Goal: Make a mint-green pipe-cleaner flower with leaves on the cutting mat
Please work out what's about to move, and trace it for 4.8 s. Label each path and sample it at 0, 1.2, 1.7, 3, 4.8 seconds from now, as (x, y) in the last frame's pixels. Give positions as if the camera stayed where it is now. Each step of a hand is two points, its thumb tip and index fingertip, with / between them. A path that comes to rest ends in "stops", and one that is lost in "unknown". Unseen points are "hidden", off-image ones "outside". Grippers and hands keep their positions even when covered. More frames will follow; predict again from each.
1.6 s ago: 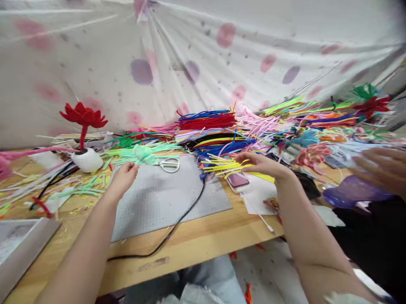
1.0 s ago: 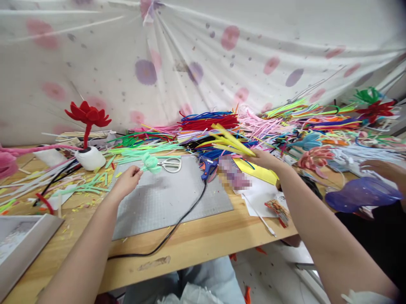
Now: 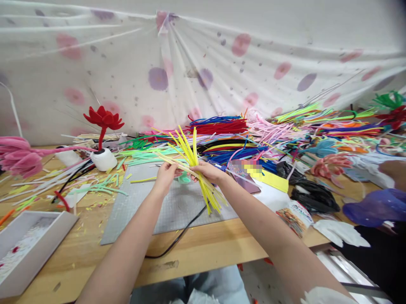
bunch of yellow pipe cleaners: (197, 169) (192, 175) (187, 170) (220, 149) (18, 183)
left hand: (180, 163)/(180, 163) (175, 159)/(176, 164) (176, 165)/(176, 166) (210, 150)/(215, 159) (137, 168)/(130, 160)
right hand: (189, 169)/(189, 171) (184, 178)/(183, 177) (180, 166)/(180, 165) (212, 146)/(214, 150) (198, 162)/(198, 166)

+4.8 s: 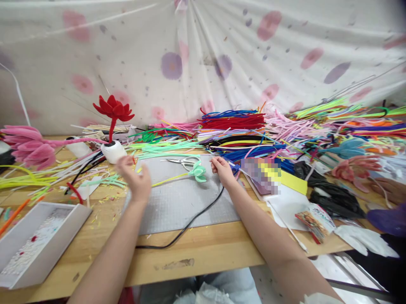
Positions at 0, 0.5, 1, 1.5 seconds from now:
mint-green pipe-cleaner flower with yellow stem: (197, 172) (192, 162) (193, 163) (199, 162)
left hand: (150, 163)/(142, 154) (181, 168)/(183, 167) (179, 171)/(180, 171) (183, 169)/(183, 167)
right hand: (212, 159)/(212, 163) (208, 167)/(206, 166) (201, 172)/(199, 177) (197, 176)/(195, 176)

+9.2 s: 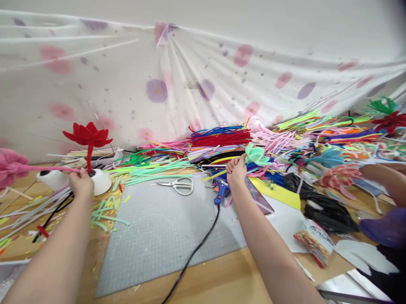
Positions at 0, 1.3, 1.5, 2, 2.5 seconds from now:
mint-green pipe-cleaner flower with yellow stem: (255, 155) (210, 156) (204, 158) (202, 158) (197, 156)
pink pipe-cleaner flower: (11, 167) (42, 144) (50, 143) (32, 145) (41, 145)
red pipe-cleaner flower: (88, 136) (95, 136) (97, 135) stops
white thread spool: (99, 182) (96, 176) (96, 176) (99, 174) (98, 173)
left hand: (85, 169)/(81, 169) (109, 175)/(86, 168) (108, 176)/(84, 169) (111, 174)/(85, 168) (115, 176)/(81, 169)
right hand: (246, 151)/(237, 164) (200, 158)/(199, 169) (194, 163)/(192, 174) (193, 164)/(189, 176) (188, 163)/(186, 176)

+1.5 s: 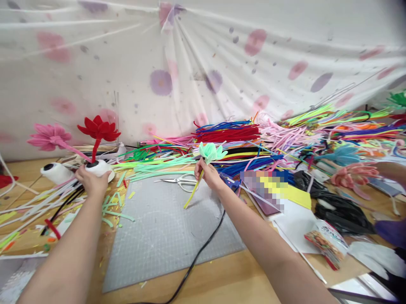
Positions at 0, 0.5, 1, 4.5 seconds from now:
mint-green pipe-cleaner flower with yellow stem: (210, 154) (207, 153) (202, 152) (154, 195)
pink pipe-cleaner flower: (51, 137) (33, 139) (42, 140) (137, 140)
red pipe-cleaner flower: (99, 129) (96, 127) (97, 126) (86, 127)
left hand: (112, 172)/(86, 164) (114, 169)/(88, 163) (118, 172)/(84, 164) (116, 168)/(95, 162)
right hand: (200, 159)/(198, 171) (199, 160)/(195, 173) (194, 159)/(192, 173) (96, 148)/(97, 152)

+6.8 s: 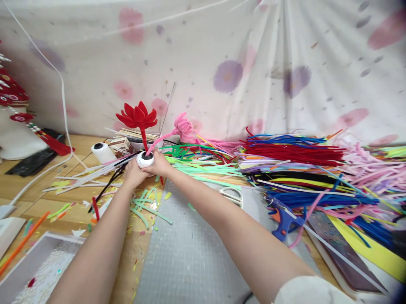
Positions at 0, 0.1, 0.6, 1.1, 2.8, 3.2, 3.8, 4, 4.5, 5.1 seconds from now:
mint-green pipe-cleaner flower with yellow stem: (192, 207) (192, 207) (192, 207) (192, 207) (192, 207) (207, 183) (191, 186) (197, 187) (215, 194) (219, 195)
white thread spool: (145, 160) (146, 161) (149, 157) (150, 157) stops
right hand: (141, 171)/(147, 154) (143, 170)/(149, 152) (183, 178)/(181, 165) (216, 182)/(213, 176) (224, 200)/(221, 198) (218, 210)/(221, 215) (219, 218)/(216, 221) (229, 203)/(227, 206) (221, 211)/(215, 213) (224, 212)/(220, 213)

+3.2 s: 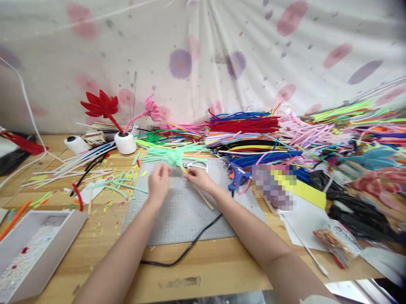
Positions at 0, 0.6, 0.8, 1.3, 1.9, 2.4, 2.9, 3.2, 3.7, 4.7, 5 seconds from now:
mint-green pipe-cleaner flower with yellow stem: (174, 158) (160, 161) (165, 162) (179, 165) (182, 164) (181, 162) (158, 158) stops
mint-green pipe cleaner: hidden hidden hidden hidden hidden hidden hidden hidden hidden (204, 167) (185, 163)
left hand: (174, 166)/(175, 171) (169, 169)/(172, 170) (170, 171)/(173, 171) (178, 173)/(178, 178) (181, 173)/(185, 177) (179, 169)/(185, 175) (160, 166)/(163, 167) (157, 165)/(163, 168) (161, 164)/(164, 171) (156, 166)/(156, 171) (160, 166)/(161, 170)
right hand: (184, 176)/(186, 180) (181, 180)/(182, 184) (190, 169)/(191, 173) (181, 173)/(179, 176) (183, 173)/(183, 176) (183, 170)/(181, 174) (191, 160)/(189, 160) (185, 157)/(183, 157) (191, 156)/(189, 157) (182, 174)/(179, 170) (183, 160)/(181, 159)

